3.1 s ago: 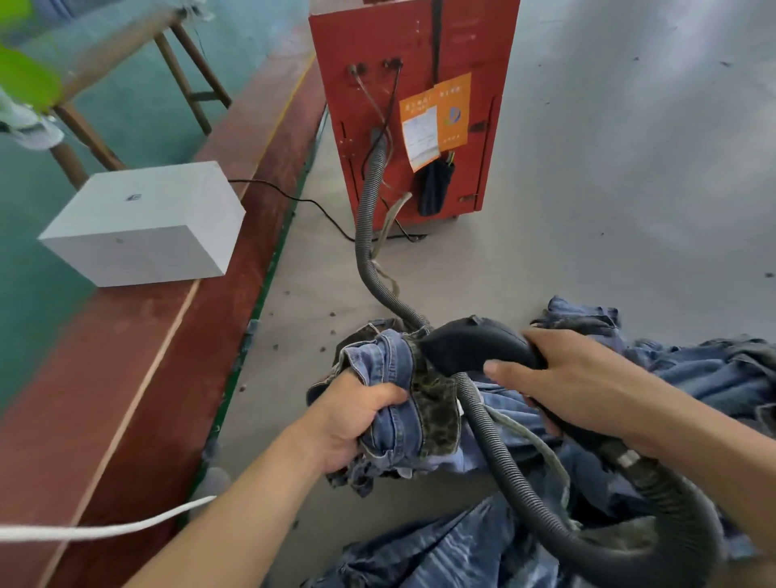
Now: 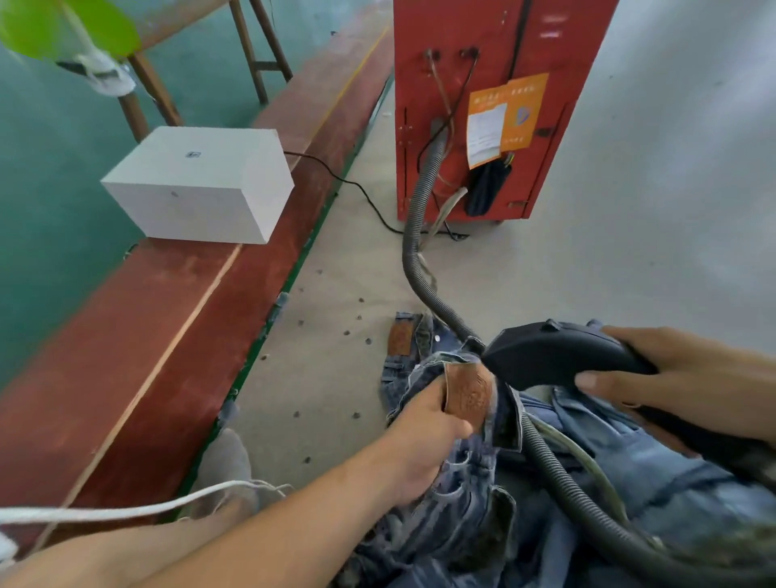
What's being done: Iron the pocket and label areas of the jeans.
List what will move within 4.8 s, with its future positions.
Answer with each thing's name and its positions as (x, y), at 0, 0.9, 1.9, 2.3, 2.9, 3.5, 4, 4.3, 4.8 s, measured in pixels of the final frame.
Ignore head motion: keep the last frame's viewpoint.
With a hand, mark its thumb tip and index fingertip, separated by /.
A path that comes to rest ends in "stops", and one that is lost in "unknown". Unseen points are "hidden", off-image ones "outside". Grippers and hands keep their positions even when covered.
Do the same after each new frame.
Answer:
black handheld nozzle with hose: hidden (588, 375) (564, 344) (525, 343) (536, 381) (517, 346) (520, 346) (519, 373) (523, 355)
blue jeans with leather label: hidden (440, 445) (482, 461) (499, 486) (430, 431) (429, 404) (453, 409) (455, 407) (461, 395)

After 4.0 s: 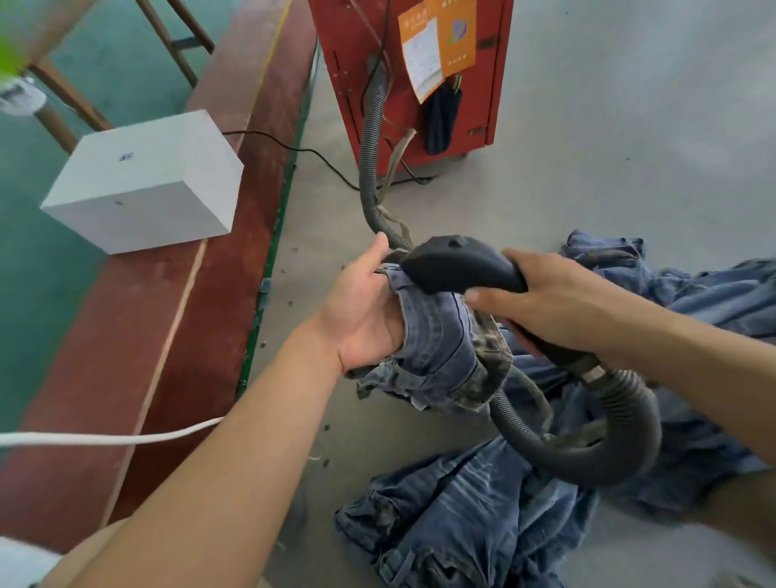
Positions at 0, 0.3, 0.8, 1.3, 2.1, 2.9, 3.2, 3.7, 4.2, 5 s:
black handheld nozzle with hose: (483, 268) (485, 294) (487, 276) (490, 253) (486, 280) (500, 246) (511, 254) (510, 279) (488, 259) (498, 250)
blue jeans with leather label: (436, 346) (438, 343) (441, 330) (443, 336) (442, 341) (427, 337) (425, 338) (418, 345) (438, 342) (442, 345)
left hand: (387, 240)/(448, 271) (392, 237)/(449, 257) (401, 235)/(462, 252) (404, 245)/(455, 267) (376, 233)/(441, 256) (369, 250)/(417, 266) (409, 292)/(392, 271) (370, 286)/(377, 302) (378, 262)/(428, 274) (377, 249)/(429, 256)
right hand: (469, 291)/(486, 293) (470, 313)/(495, 325) (471, 294)/(497, 308) (472, 276)/(496, 288) (468, 301)/(494, 307) (481, 268)/(502, 275) (494, 280)/(518, 285) (493, 300)/(517, 301) (473, 279)/(491, 287) (482, 271)/(501, 282)

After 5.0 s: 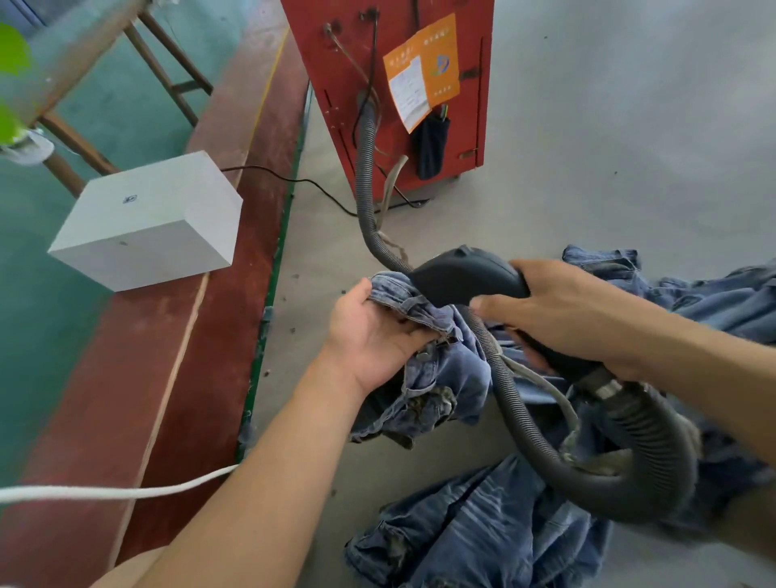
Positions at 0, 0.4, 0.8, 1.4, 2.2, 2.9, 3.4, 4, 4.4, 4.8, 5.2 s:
black handheld nozzle with hose: (487, 276) (499, 268) (492, 268) (533, 261) (503, 280) (518, 289) (524, 294) (511, 288) (523, 256) (529, 226) (549, 238)
blue jeans with leather label: (441, 370) (435, 363) (437, 367) (419, 354) (431, 373) (447, 369) (445, 373) (458, 380) (458, 372) (447, 356) (429, 380)
left hand: (372, 278)/(423, 282) (367, 279)/(411, 285) (373, 271)/(423, 285) (407, 343)/(384, 322) (385, 304)/(416, 310) (416, 284)/(432, 287) (412, 260)/(426, 283) (429, 265)/(444, 296) (434, 269)/(449, 300) (386, 263)/(439, 294) (401, 342)/(407, 327)
right hand: (474, 297)/(493, 308) (479, 289)/(501, 305) (474, 289)/(493, 300) (513, 282)/(538, 290) (488, 308)/(507, 308) (503, 316)/(531, 321) (502, 318)/(531, 322) (501, 315)/(524, 310) (509, 286)/(533, 280) (507, 255)/(534, 261) (525, 263)/(551, 270)

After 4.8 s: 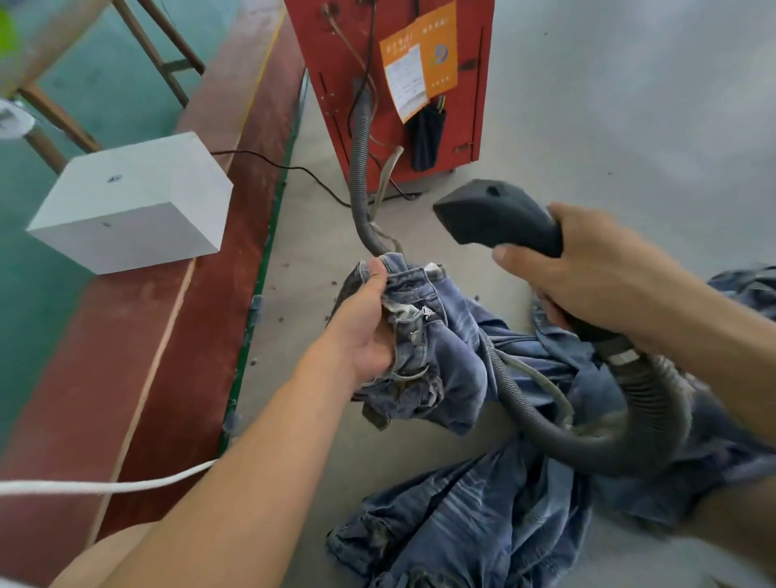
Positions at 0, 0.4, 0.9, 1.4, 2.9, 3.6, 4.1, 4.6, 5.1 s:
black handheld nozzle with hose: (519, 221) (538, 233) (487, 313) (487, 264) (561, 234) (521, 282) (506, 266) (557, 229) (538, 255)
blue jeans with leather label: (434, 349) (415, 373) (440, 367) (441, 361) (431, 331) (432, 329) (440, 329) (432, 328) (439, 328)
left hand: (376, 254)/(429, 287) (388, 334)/(395, 319) (396, 287)/(436, 289) (425, 319)/(434, 296) (452, 302)/(454, 293) (470, 309)/(480, 288) (455, 303)/(460, 278) (442, 299)/(445, 281) (449, 299)/(455, 282)
right hand: (496, 249)/(523, 257) (514, 257)/(539, 266) (472, 334)/(496, 335) (432, 321)/(490, 294) (544, 272)/(549, 281) (503, 314)/(529, 332) (482, 283)/(501, 301) (527, 262)/(544, 262) (512, 290)/(534, 296)

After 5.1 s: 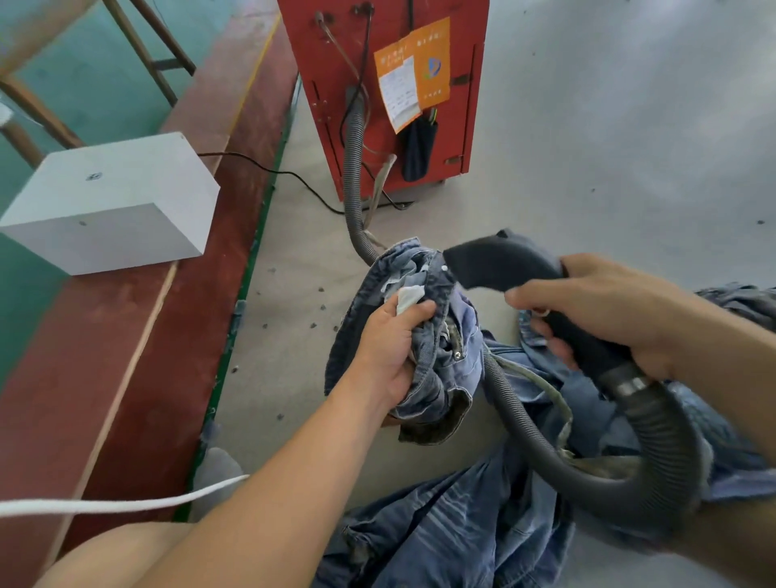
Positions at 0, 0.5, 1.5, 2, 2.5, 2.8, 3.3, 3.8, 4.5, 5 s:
black handheld nozzle with hose: (527, 269) (504, 283) (528, 256) (521, 269) (510, 280) (540, 248) (517, 289) (541, 252) (503, 296) (527, 311)
blue jeans with leather label: (427, 339) (428, 345) (429, 342) (414, 339) (423, 341) (421, 347) (417, 356) (420, 358) (429, 361) (395, 381)
left hand: (438, 310)/(444, 293) (432, 304)/(438, 289) (430, 307)/(440, 293) (429, 309)/(438, 285) (441, 325)/(447, 298) (418, 305)/(435, 299) (408, 289)/(449, 305) (381, 281)/(445, 311) (379, 282)/(440, 288) (355, 338)/(373, 340)
right hand: (502, 304)/(523, 310) (488, 317)/(508, 325) (498, 286)/(519, 290) (500, 312)/(529, 325) (493, 319)/(515, 320) (511, 279)/(530, 282) (502, 335)/(523, 333) (515, 283)/(529, 272) (486, 327)/(508, 321) (529, 338)/(530, 310)

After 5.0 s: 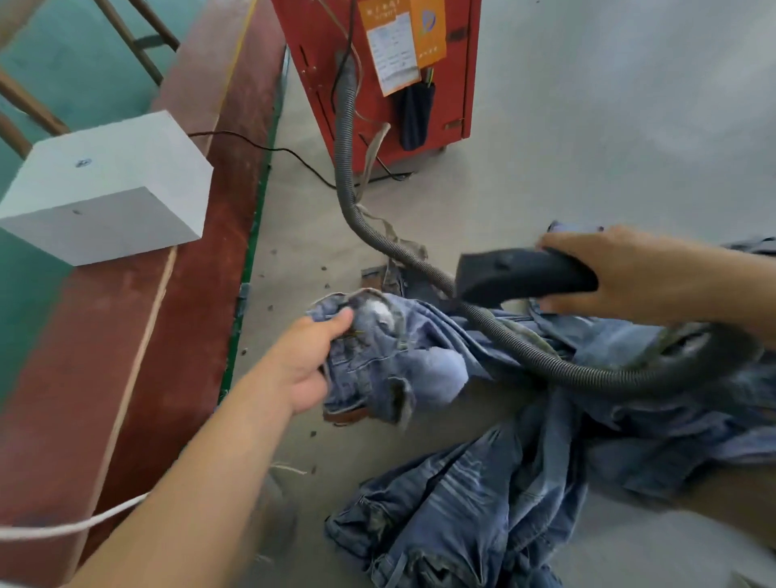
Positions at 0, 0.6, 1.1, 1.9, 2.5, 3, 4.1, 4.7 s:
black handheld nozzle with hose: (533, 274) (480, 338) (509, 330) (494, 311) (488, 291) (446, 337) (439, 318) (447, 306)
blue jeans with leather label: (400, 354) (377, 404) (401, 391) (397, 374) (381, 364) (369, 367) (413, 387) (408, 375)
left hand: (357, 313)/(375, 314) (336, 386)/(341, 381) (372, 340)/(404, 370) (355, 319)/(404, 338) (313, 300)/(358, 326) (323, 307)/(374, 314) (389, 377)/(405, 368) (366, 390)/(404, 360)
right hand: (537, 302)/(537, 273) (490, 359)/(485, 334) (521, 355)/(516, 328) (504, 338)/(496, 306) (495, 320)/(490, 292) (443, 374)/(446, 347) (443, 353)/(443, 329) (455, 340)/(446, 308)

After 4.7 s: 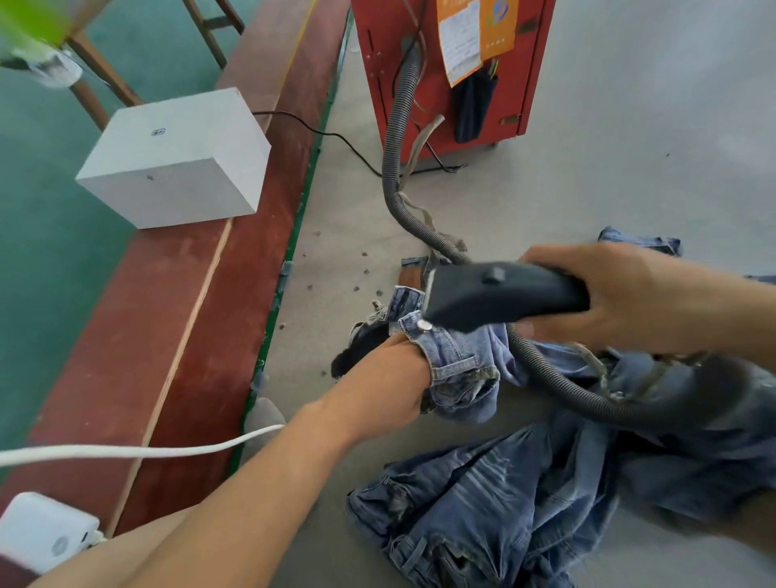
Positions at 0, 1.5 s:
black handheld nozzle with hose: (515, 292) (559, 216)
blue jeans with leather label: (455, 361) (434, 365)
left hand: (412, 371)/(451, 347) (416, 339)/(423, 346)
right hand: (521, 327)/(514, 295) (536, 242)/(556, 239)

